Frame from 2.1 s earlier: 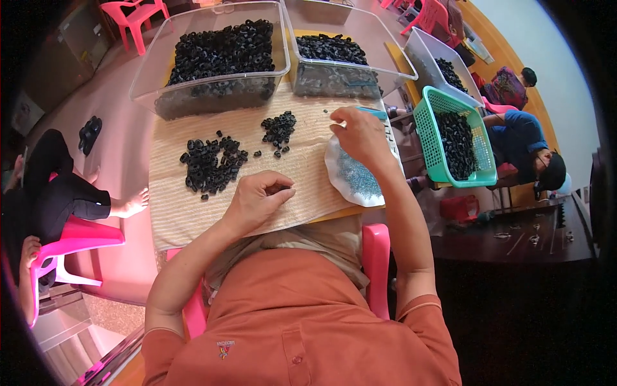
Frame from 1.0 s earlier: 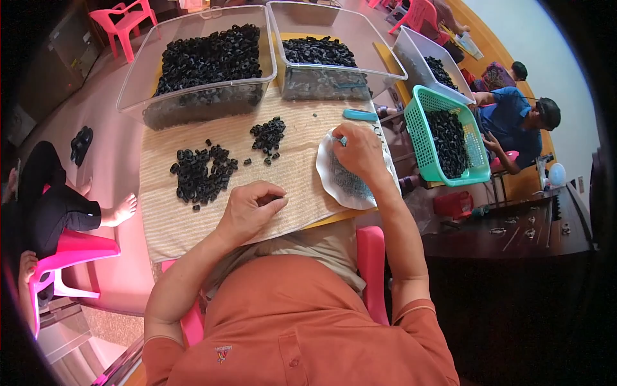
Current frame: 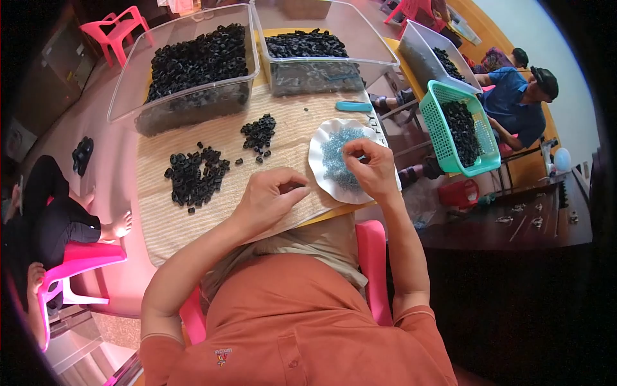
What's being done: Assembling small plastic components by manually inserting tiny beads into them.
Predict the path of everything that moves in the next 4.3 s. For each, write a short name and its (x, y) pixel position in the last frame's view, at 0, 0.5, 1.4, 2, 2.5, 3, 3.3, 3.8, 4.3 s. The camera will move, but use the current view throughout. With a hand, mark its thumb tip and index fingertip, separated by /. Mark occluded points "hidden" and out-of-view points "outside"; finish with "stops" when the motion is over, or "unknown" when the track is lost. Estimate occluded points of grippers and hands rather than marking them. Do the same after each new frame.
black oval plastic housing: (301, 186) (331, 160) (337, 158) (340, 157) (340, 155) (341, 150) stops
left hand: (306, 190)/(306, 185) (334, 165)/(332, 158) (340, 162)/(340, 154) (340, 161)/(341, 158) (343, 157)/(342, 155) (342, 152)/(342, 151) stops
right hand: (348, 156)/(346, 151) (343, 168)/(345, 160) (347, 158)/(346, 156) (345, 161)/(350, 154) (346, 158)/(342, 155) (346, 154)/(346, 151) (349, 158)/(349, 155) (352, 160)/(353, 157) (356, 163)/(358, 159)

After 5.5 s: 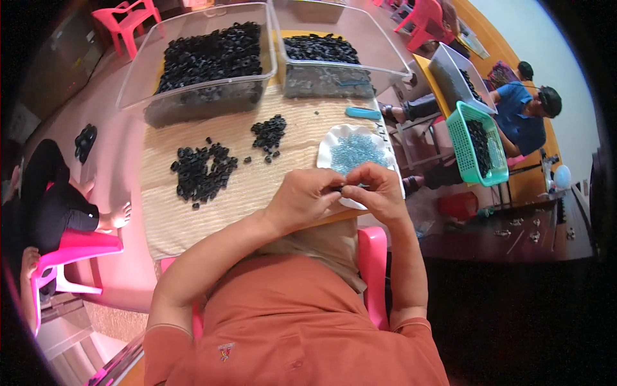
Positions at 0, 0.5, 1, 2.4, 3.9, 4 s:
black oval plastic housing: (337, 188) (310, 201) (306, 209) (256, 197) stops
small black plastic insert: (248, 159) (248, 159) (248, 159) hidden (260, 192) (260, 192)
left hand: (337, 194)/(343, 182) (314, 209)/(314, 197) (306, 215)/(309, 203) (259, 204)/(256, 194) (256, 199)/(255, 191) (256, 199)/(254, 190)
right hand: (345, 190)/(348, 183) (322, 201)/(326, 193) (313, 210)/(316, 198) (266, 175)/(263, 168) (263, 197)/(262, 190) (264, 198)/(263, 190)

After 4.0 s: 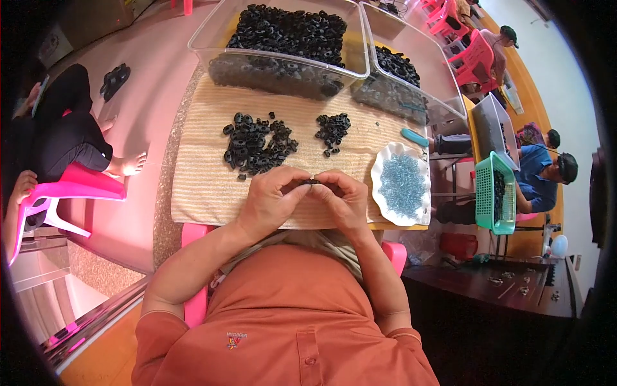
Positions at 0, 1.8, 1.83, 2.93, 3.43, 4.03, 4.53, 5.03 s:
black oval plastic housing: (307, 182) (305, 186) (306, 185) (308, 192) (306, 190) (363, 113) (401, 62) hidden
left hand: (307, 187)/(308, 178) (302, 192)/(297, 184) (302, 192)/(297, 184) (307, 195)/(313, 188) (307, 197)/(310, 187) (375, 127)/(387, 117) (400, 69)/(400, 59) (307, 106)/(311, 96)
right hand: (314, 188)/(314, 180) (317, 184)/(309, 183) (317, 184)/(309, 182) (317, 187)/(314, 173) (318, 187)/(309, 178) (342, 207)/(331, 207) (346, 210)/(337, 209) (346, 210)/(342, 205)

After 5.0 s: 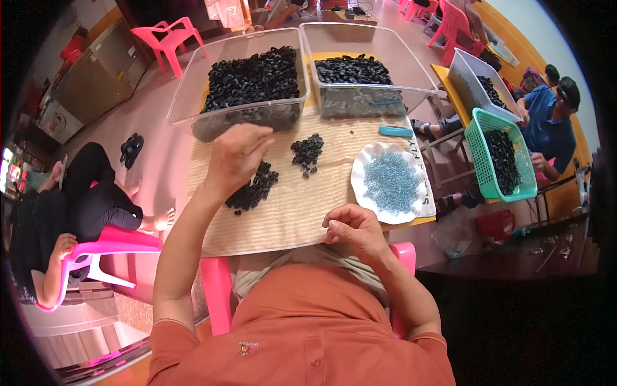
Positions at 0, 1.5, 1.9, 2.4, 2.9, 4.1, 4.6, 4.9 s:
black oval plastic housing: hidden hidden hidden (218, 187) (219, 189) (290, 224) (298, 229) (308, 228)
left hand: (268, 142)/(268, 133) (230, 197)/(227, 190) (239, 218)/(236, 211) (217, 192)/(214, 180) (219, 195)/(218, 185) (290, 229)/(291, 222) (298, 235)/(301, 228) (308, 234)/(310, 228)
right hand: (331, 223)/(328, 219) (322, 231)/(320, 225) (319, 233)/(318, 228) (318, 235)/(316, 230) (322, 236)/(320, 230) (384, 209)/(382, 203) (384, 212)/(384, 208) (387, 212)/(388, 204)

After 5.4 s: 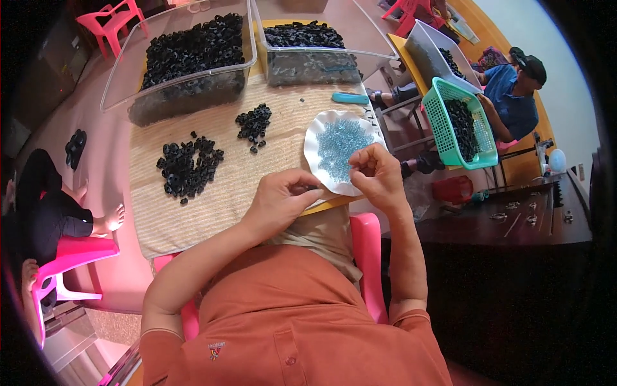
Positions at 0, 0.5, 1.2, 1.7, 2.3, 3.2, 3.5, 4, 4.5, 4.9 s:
black oval plastic housing: (313, 188) (337, 171) (339, 173) (329, 175) (325, 183) (276, 192) (274, 191) (263, 182) (259, 181) (257, 179)
small black plastic insert: (254, 150) (254, 150) (254, 150) (254, 150) (254, 150) (254, 150) (256, 150) (259, 153) (270, 160) (270, 168)
tiny clear blue bead: (351, 168) (343, 173) (341, 172) (330, 174) hidden hidden hidden hidden hidden hidden
left hand: (319, 194)/(317, 187) (339, 177)/(336, 171) (332, 169)/(334, 167) (320, 170)/(324, 166) (315, 181)/(315, 176) (274, 196)/(277, 185) (275, 196)/(277, 187) (267, 189)/(266, 179) (263, 187)/(262, 176) (261, 186)/(260, 175)
right hand: (351, 171)/(356, 163) (346, 177)/(361, 165) (341, 178)/(342, 172) (331, 182)/(333, 178) (319, 192)/(327, 185) (269, 157)/(268, 149) (261, 155)/(262, 146) (266, 154)/(265, 147) (273, 165)/(271, 160) (273, 172)/(269, 162)

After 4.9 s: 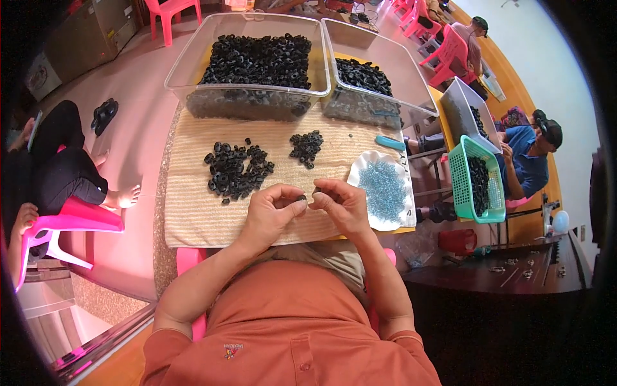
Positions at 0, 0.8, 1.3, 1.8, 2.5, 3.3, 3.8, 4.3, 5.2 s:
black oval plastic housing: (301, 198) (305, 199) (302, 202) (303, 205) (299, 205) (300, 206) (301, 206) (355, 117) hidden
small black plastic insert: (315, 190) (308, 198) (305, 201) (307, 205) (304, 205) hidden hidden hidden hidden
left hand: (303, 204)/(303, 194) (305, 208)/(306, 199) (301, 207)/(300, 197) (301, 210)/(300, 200) (298, 210)/(298, 199) (302, 210)/(305, 204) (301, 209)/(303, 202) (354, 128)/(352, 111) (257, 159)/(258, 150)
right hand: (315, 194)/(313, 184) (309, 202)/(308, 196) (308, 204)/(306, 200) (312, 203)/(307, 202) (313, 201)/(304, 201) (312, 201)/(310, 192) (312, 198)/(308, 198) (337, 211)/(334, 208) (328, 219)/(326, 217)

